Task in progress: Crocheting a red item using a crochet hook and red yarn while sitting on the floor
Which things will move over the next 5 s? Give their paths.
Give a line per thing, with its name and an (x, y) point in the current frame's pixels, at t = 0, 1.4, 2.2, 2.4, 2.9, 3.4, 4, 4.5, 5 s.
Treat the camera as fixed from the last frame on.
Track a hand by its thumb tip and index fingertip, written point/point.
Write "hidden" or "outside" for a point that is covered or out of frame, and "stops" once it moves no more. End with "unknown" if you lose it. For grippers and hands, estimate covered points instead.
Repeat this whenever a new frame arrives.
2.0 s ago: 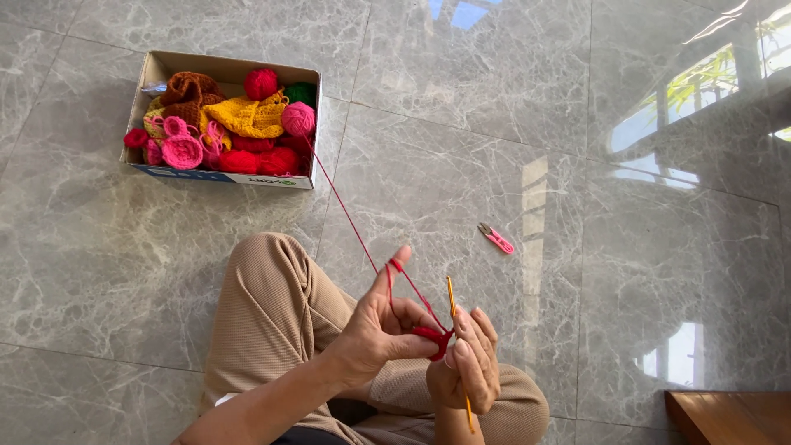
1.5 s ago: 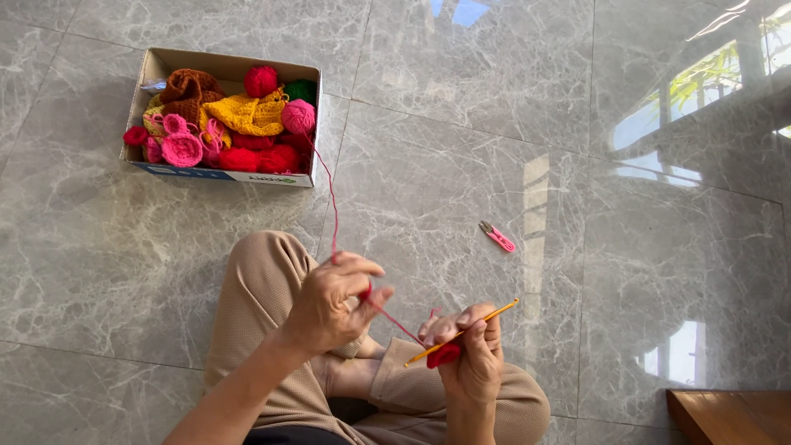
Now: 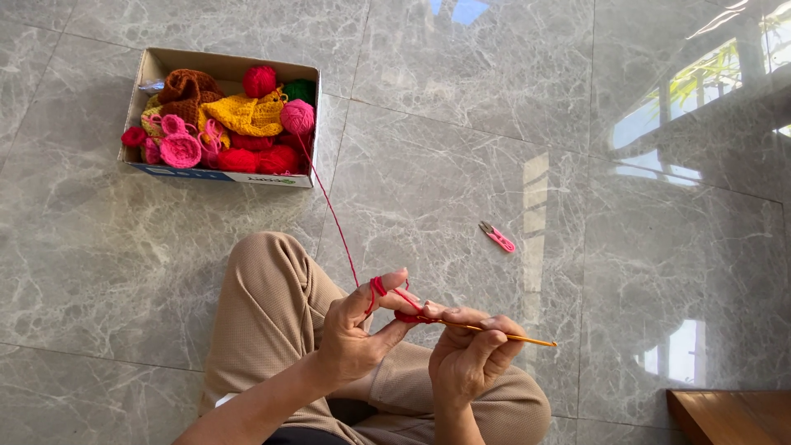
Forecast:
orange crochet hook: (488, 331) (487, 396) (431, 415) outside (476, 378) (462, 372) (448, 381) (478, 392) (426, 376)
small red crochet piece with its working yarn: (414, 316) (411, 361) (399, 388) (401, 368) (407, 350) (412, 353) (400, 367) (377, 352) (397, 362)
left hand: (417, 328)/(403, 272) (408, 371)/(403, 335) (389, 390)/(405, 305) (392, 375)/(411, 304) (403, 354)/(406, 289) (411, 359)/(406, 254) (397, 368)/(387, 249) (379, 354)/(400, 249) (400, 361)/(402, 256)
right hand: (500, 344)/(489, 325) (490, 412)/(498, 393) (423, 412)/(426, 407) (455, 435)/(459, 429) (477, 383)/(471, 366) (454, 373)/(454, 361) (444, 390)/(442, 374) (485, 402)/(475, 385) (417, 373)/(417, 361)

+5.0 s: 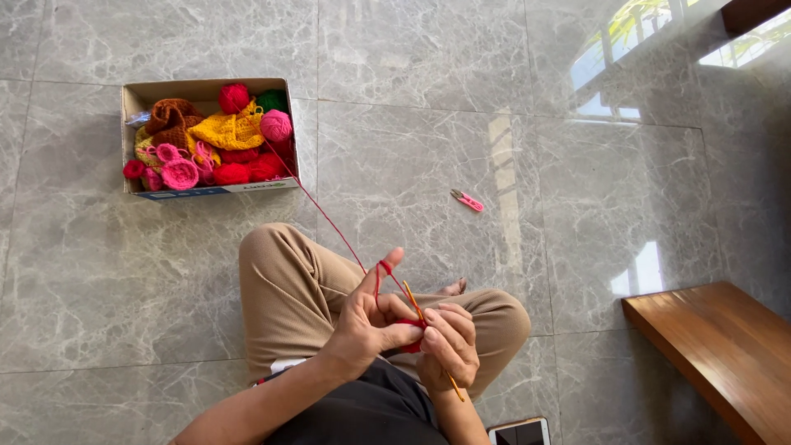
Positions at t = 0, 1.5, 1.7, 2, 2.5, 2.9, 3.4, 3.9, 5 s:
orange crochet hook: (434, 341) hidden hidden (466, 305) (432, 319) (442, 306) (470, 326) (473, 331) (444, 334)
small red crochet piece with its working yarn: (412, 335) hidden hidden (461, 329) (395, 304) (409, 312) (398, 310) (404, 321) (423, 318)

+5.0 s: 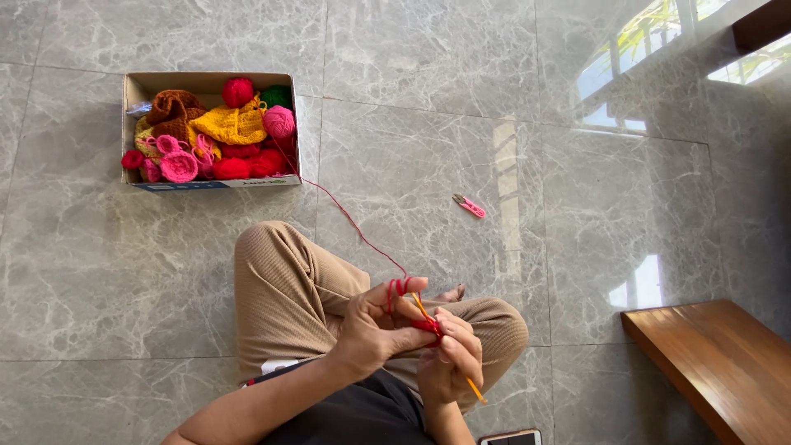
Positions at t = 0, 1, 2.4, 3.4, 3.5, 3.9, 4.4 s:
orange crochet hook: (449, 347) (460, 334) (460, 343) (471, 332) (463, 330) (455, 303) (463, 309)
small red crochet piece with its working yarn: (428, 330) (429, 328) (420, 331) (401, 319) (416, 323) (432, 320) (438, 325)
left hand: (426, 337)/(424, 287) (422, 351)/(409, 255) (429, 341)/(414, 268) (403, 320)/(415, 298) (420, 324)/(425, 295) (397, 308)/(401, 305) (378, 307)/(391, 268)
right hand: (441, 350)/(446, 345) (461, 344)/(456, 329) (464, 349)/(458, 336) (490, 341)/(475, 330) (477, 338)/(464, 325) (471, 305)/(461, 298) (478, 313)/(466, 307)

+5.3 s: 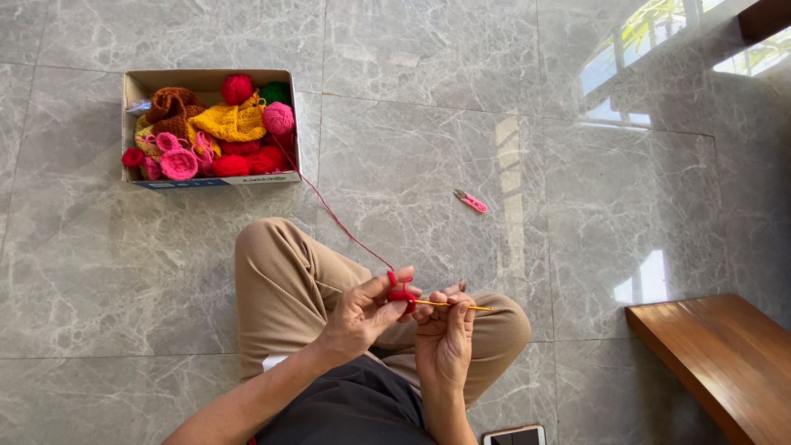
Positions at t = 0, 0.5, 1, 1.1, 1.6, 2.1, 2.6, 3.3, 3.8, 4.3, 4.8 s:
orange crochet hook: (449, 305) (447, 316) (454, 341) (456, 324) (479, 332) (485, 342) (486, 345) (453, 348) (452, 334) (481, 337) (453, 341)
small red crochet piece with its working yarn: (402, 300) (413, 316) (419, 326) (419, 323) (407, 324) (408, 324) (423, 329) (422, 324) (424, 330) (406, 325) (422, 328)
left hand: (404, 313)/(411, 272) (416, 330)/(395, 247) (418, 333)/(397, 252) (417, 332)/(401, 255) (410, 331)/(399, 275) (409, 333)/(404, 283) (423, 336)/(418, 330) (428, 334)/(407, 276) (420, 343)/(397, 242) (406, 331)/(424, 283) (421, 336)/(422, 275)
right hand: (466, 307)/(455, 302) (459, 324)/(447, 313) (454, 345)/(451, 339) (468, 336)/(460, 323) (487, 339)/(472, 324) (485, 349)/(473, 332) (491, 354)/(479, 335) (450, 347)/(453, 342) (454, 344)/(452, 333) (493, 347)/(479, 333) (450, 341)/(450, 334)

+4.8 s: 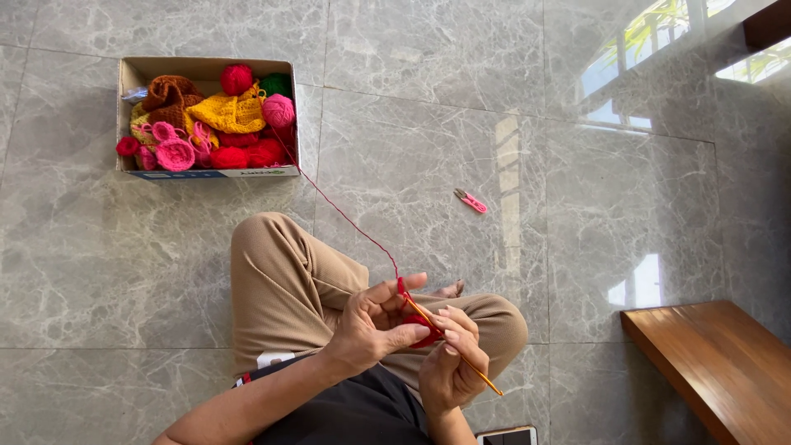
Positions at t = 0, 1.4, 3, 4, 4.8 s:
orange crochet hook: (454, 345) (470, 336) hidden (443, 318) (441, 320)
small red crochet piece with its working yarn: (423, 331) (416, 321) hidden (424, 339) (408, 325)
left hand: (421, 340)/(423, 277) (417, 330)/(427, 282) (281, 290)/(283, 282) (366, 292)/(349, 244) (377, 336)/(379, 234)
right hand: (450, 345)/(450, 338) (482, 350)/(470, 332) unknown

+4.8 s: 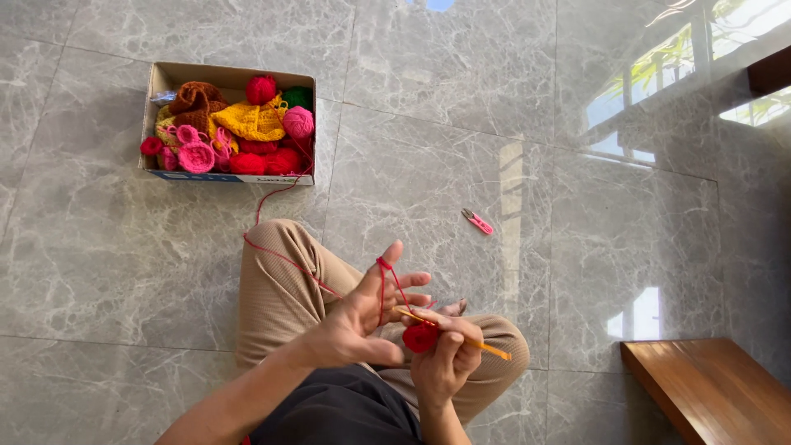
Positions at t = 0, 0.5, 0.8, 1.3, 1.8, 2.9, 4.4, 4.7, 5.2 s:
orange crochet hook: (454, 334) (440, 337) (440, 336) (464, 362) (452, 349) (492, 362) (433, 355) (461, 358) (454, 357)
small red crochet piece with its working yarn: (420, 336) (411, 327) (414, 335) (391, 329) (411, 331) (412, 338) (422, 337) (416, 336) (423, 340)
left hand: (389, 346)/(397, 245) (419, 337)/(396, 255) (410, 339)/(400, 255) (393, 331)/(409, 265) (419, 348)/(416, 276) (411, 342)/(420, 327) (425, 349)/(425, 295) (411, 345)/(421, 308) (428, 348)/(400, 253)
right hand: (458, 338)/(445, 327) (433, 329)/(431, 324) (438, 343)/(434, 333) (468, 372)/(459, 353) (451, 356)/(449, 343) (501, 371)/(483, 352) (425, 354)/(428, 355) (462, 364)/(461, 352) (455, 360)/(452, 350)

